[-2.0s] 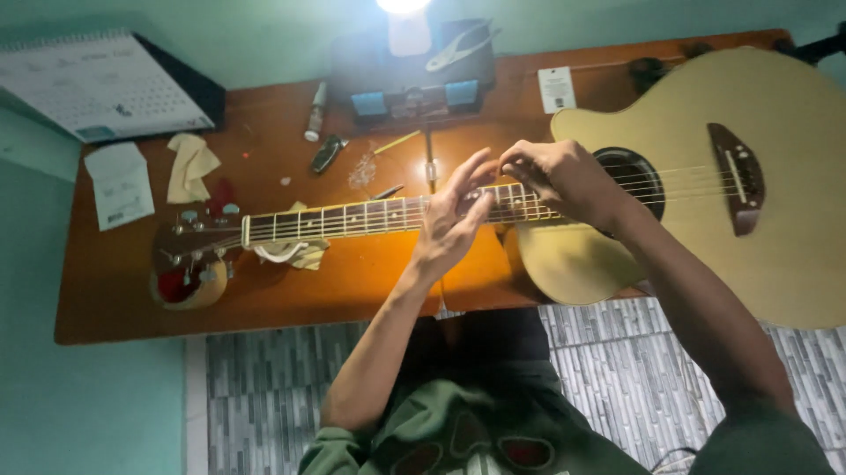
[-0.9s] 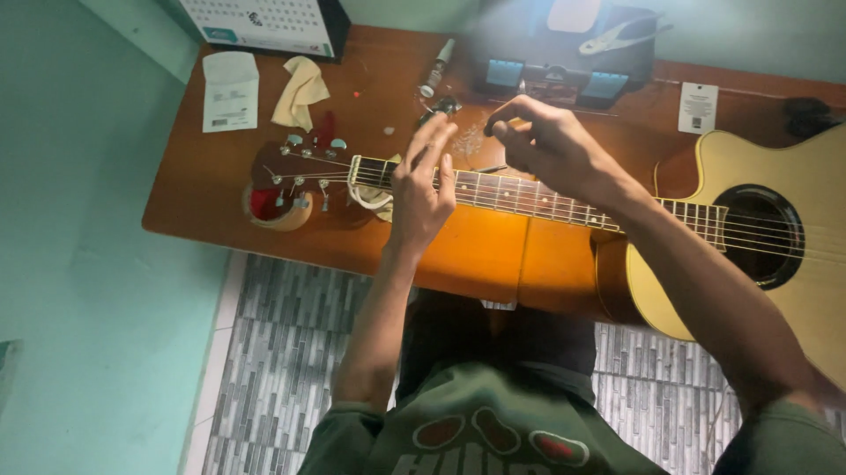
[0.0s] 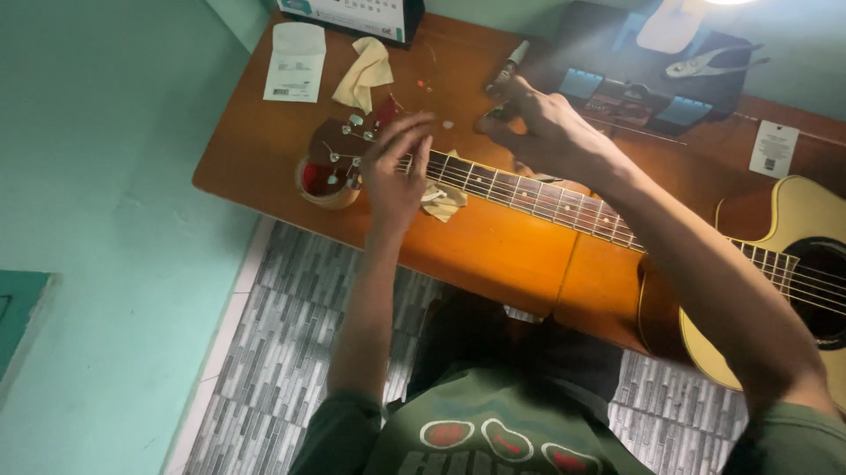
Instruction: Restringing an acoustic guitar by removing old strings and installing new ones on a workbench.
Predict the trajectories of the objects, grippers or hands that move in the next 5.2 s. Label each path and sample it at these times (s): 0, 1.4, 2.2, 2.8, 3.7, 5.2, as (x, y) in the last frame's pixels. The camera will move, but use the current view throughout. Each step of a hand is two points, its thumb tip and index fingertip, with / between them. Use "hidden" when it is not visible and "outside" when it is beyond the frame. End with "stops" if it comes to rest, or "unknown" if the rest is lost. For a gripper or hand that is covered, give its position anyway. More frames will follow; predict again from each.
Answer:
thin metal guitar string: (443, 121) (379, 152) (407, 164) (432, 154) (429, 151) (405, 137)
left hand: (426, 136)/(435, 125) (351, 171)/(374, 177) (420, 173)/(420, 176) (455, 174)/(454, 163) (442, 174)/(449, 158) (403, 172)/(414, 167)
right hand: (480, 125)/(487, 95) (391, 119)/(374, 140) (391, 129)/(396, 135) (410, 147)/(410, 135) (406, 140)/(404, 137) (395, 101)/(403, 112)

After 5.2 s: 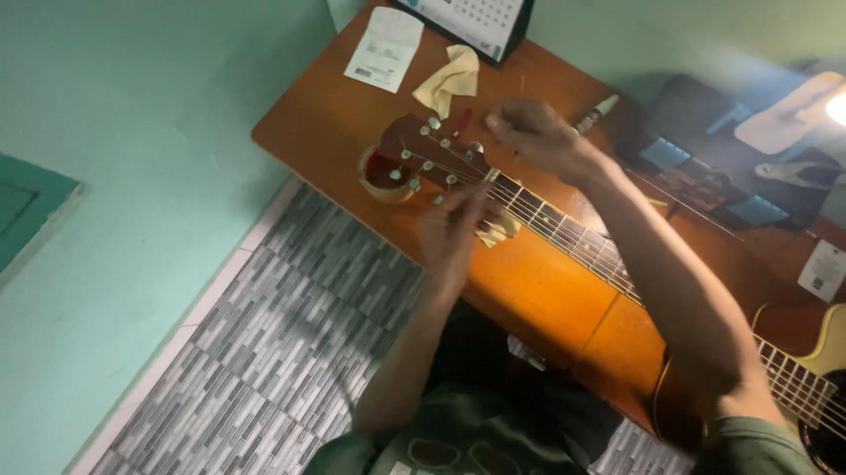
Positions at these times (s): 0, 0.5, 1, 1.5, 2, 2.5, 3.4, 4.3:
thin metal guitar string: (489, 158) (480, 176) (537, 186) (516, 181) (484, 176) (476, 176) (475, 176) (468, 157)
left hand: (481, 193)/(490, 191) (469, 178)/(471, 161) (495, 195)/(510, 198) (478, 182)/(485, 202) (474, 210)/(481, 215) (472, 206)/(483, 208) (472, 209)/(482, 212) (461, 162)/(464, 152)
right hand: (489, 121)/(491, 133) (480, 251)/(476, 199) (559, 162)/(551, 167) (547, 190)/(543, 201) (501, 174)/(500, 170) (503, 173)/(490, 163) (501, 169)/(490, 163) (483, 167)/(474, 160)

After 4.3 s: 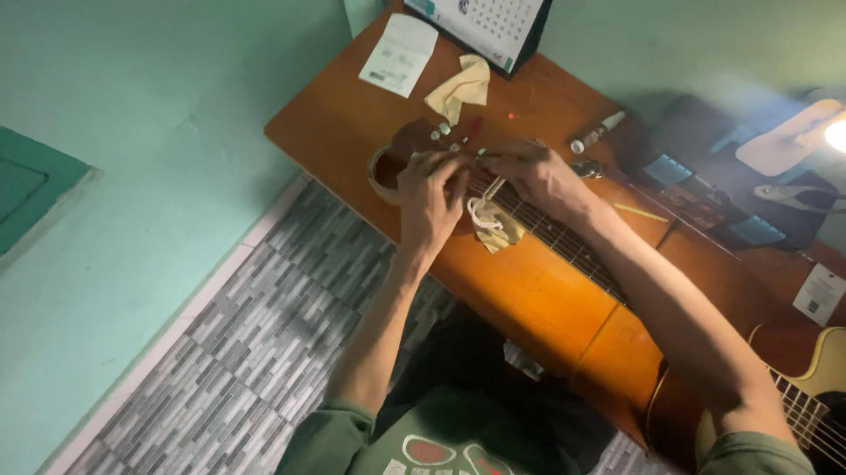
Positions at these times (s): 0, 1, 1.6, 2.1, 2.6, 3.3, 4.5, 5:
thin metal guitar string: (476, 164) (482, 154) (490, 150) (473, 140) (477, 138) (485, 150) (491, 165) (493, 158)
left hand: (468, 168)/(472, 159) (474, 151)/(450, 106) (476, 145)/(460, 120) (479, 144)/(454, 138) (479, 147)/(472, 152) (506, 164)/(485, 152) (511, 170)/(480, 148) (521, 168)/(490, 150)
right hand: (491, 174)/(481, 167) (493, 166)/(484, 158) (517, 163)/(503, 141) (474, 142)/(474, 133) (469, 127)/(473, 130) (490, 143)/(483, 146) (560, 177)/(562, 172) (511, 148)/(507, 147)

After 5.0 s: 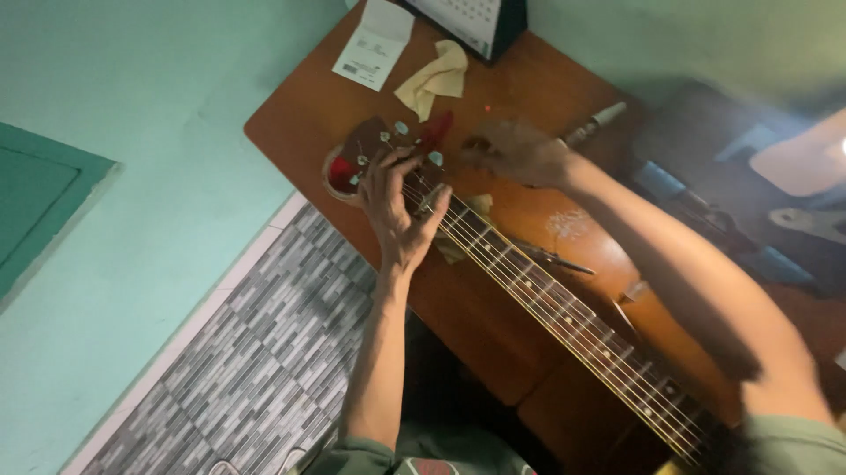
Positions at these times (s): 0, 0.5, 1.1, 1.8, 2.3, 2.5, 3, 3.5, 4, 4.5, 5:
left hand: (449, 188)/(423, 164) (461, 204)/(422, 160) (458, 206)/(423, 158) (457, 203)/(426, 156) (452, 200)/(423, 155) (450, 198)/(423, 158) (420, 183)/(421, 162) (423, 166)/(424, 162) stops
right hand: (461, 158)/(464, 155) (434, 163)/(435, 164) (430, 153)/(429, 152) (432, 165)/(428, 155) (435, 155)/(435, 172) (460, 169)/(465, 166) (456, 132)/(453, 136) (446, 140)/(440, 140) (473, 120)/(472, 146) (439, 165)/(434, 166) (435, 149)/(436, 168)

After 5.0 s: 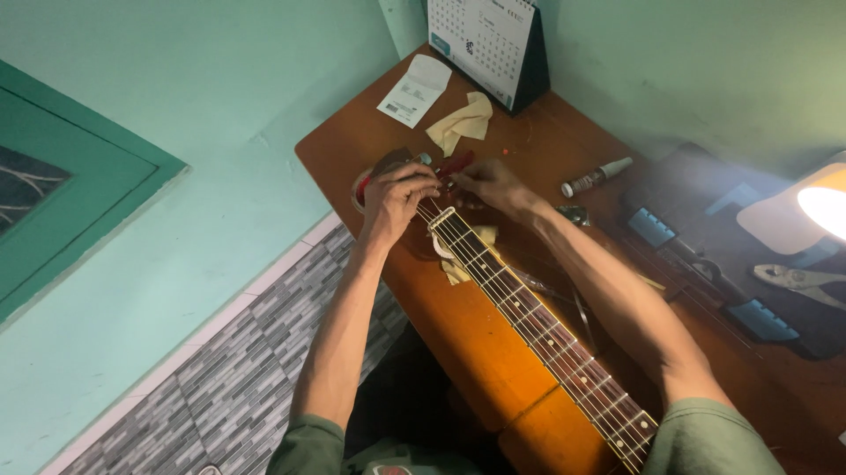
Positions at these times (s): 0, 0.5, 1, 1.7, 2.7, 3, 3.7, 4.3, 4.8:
right hand: (451, 177)/(450, 194) (450, 192)/(445, 184) (445, 189)/(446, 192) (447, 191)/(443, 186) (449, 201)/(449, 188) (450, 167)/(457, 196) (445, 190)/(447, 186) (441, 187)/(444, 182) (443, 181)/(443, 181)

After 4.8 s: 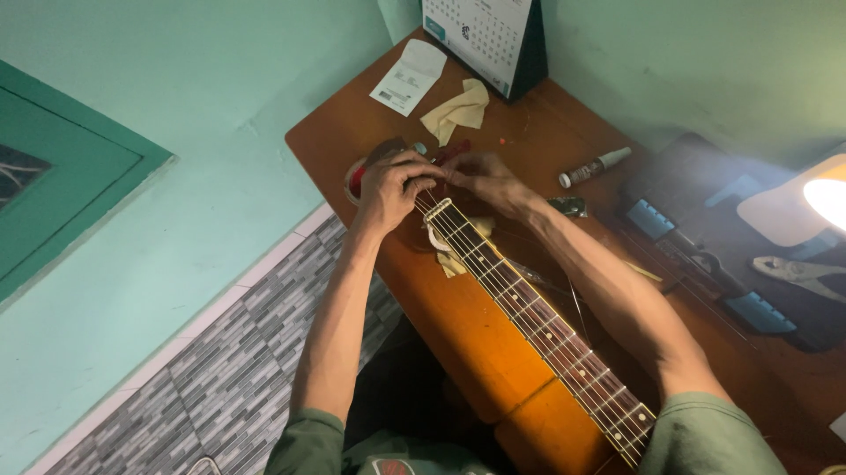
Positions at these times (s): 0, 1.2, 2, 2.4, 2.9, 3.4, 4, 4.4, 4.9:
left hand: (437, 178)/(444, 175) (438, 176)/(443, 176) (436, 175)/(442, 176) (433, 176)/(438, 165) (435, 178)/(422, 143) (436, 178)/(424, 145) (437, 179)/(436, 150) stops
right hand: (441, 171)/(441, 171) (441, 186)/(439, 171) (445, 164)/(444, 179) (449, 175)/(443, 163) (452, 178)/(441, 164) (443, 182)/(439, 168) (442, 185)/(433, 164) (435, 217)/(459, 203) (445, 212)/(452, 190)

